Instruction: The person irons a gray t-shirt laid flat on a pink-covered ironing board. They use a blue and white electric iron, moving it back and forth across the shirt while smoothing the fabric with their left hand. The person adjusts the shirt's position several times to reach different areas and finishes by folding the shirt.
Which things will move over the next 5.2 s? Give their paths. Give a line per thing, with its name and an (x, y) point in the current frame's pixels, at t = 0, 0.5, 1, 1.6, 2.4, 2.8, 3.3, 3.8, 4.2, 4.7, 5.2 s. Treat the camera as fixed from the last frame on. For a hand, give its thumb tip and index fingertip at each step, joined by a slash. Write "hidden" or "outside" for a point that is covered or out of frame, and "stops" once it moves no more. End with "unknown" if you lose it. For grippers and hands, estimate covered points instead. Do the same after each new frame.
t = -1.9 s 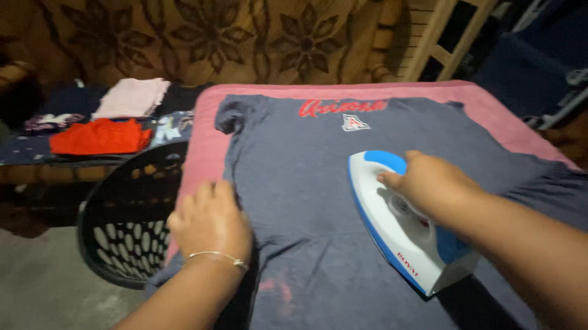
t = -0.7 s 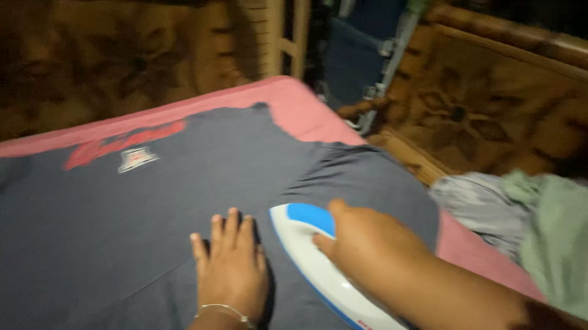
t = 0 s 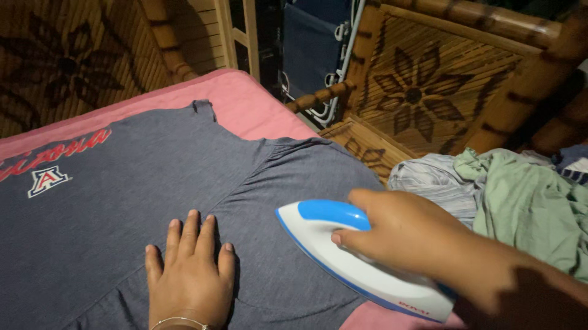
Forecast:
blue and white electric iron: (360, 257) (338, 231) (317, 231) (318, 241) outside outside outside outside outside outside outside
gray Arizona t-shirt: (147, 225) (147, 225) (147, 225) (147, 225) (92, 303) (53, 315) outside outside (16, 319) outside (18, 315)
left hand: (226, 245)/(206, 210) (226, 252)/(184, 215) (214, 271)/(178, 240) (200, 264)/(181, 239) outside outside outside outside outside outside outside
right hand: (339, 239)/(362, 223) (311, 199)/(336, 192) (277, 218)/(293, 196) (288, 233)/(300, 210) (47, 311)/(99, 273) outside outside outside outside outside outside/(15, 286)

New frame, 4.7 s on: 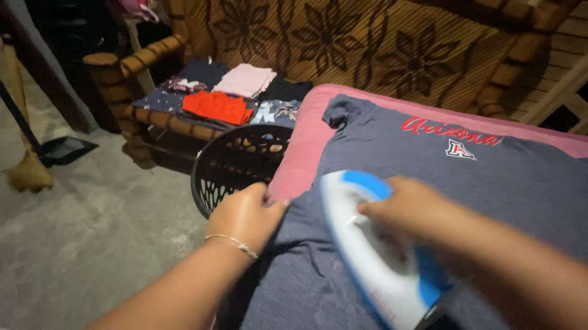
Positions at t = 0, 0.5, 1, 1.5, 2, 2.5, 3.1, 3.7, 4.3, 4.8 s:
blue and white electric iron: (384, 246) (453, 239) (405, 287) outside outside outside outside stops
gray Arizona t-shirt: (432, 220) (417, 207) (465, 219) (462, 219) (491, 209) (498, 216) (528, 211) (561, 233) (543, 250) (416, 229)
left hand: (283, 203)/(268, 203) (249, 210)/(230, 210) (274, 193)/(260, 188) (432, 203)/(422, 182) (582, 251)/(579, 237) outside/(581, 306) outside/(583, 225) (565, 218)/(537, 188) (444, 138)/(408, 145) (382, 213)/(352, 215)
right hand: (359, 210)/(376, 208) (417, 206)/(438, 193) (373, 272)/(385, 248) (580, 249)/outside outside outside outside outside outside (503, 278)/(487, 251)

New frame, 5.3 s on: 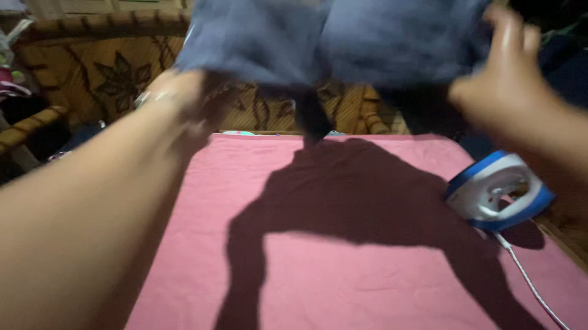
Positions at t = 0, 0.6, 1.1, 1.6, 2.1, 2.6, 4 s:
gray Arizona t-shirt: (331, 46) (321, 214) (303, 237) (299, 240) (289, 229) (276, 229) (281, 210)
left hand: (212, 62)/(219, 57) (127, 260)/(136, 253) (126, 298)/(136, 292) (131, 257)/(115, 264) (166, 279)/(145, 284) (108, 228)/(95, 227) (123, 305)/(119, 276)
right hand: (461, 86)/(485, 12) (431, 300)/(416, 294) outside/(410, 324) (376, 295)/(346, 267) (374, 264)/(368, 257) (380, 272)/(376, 267) (311, 291)/(314, 255)

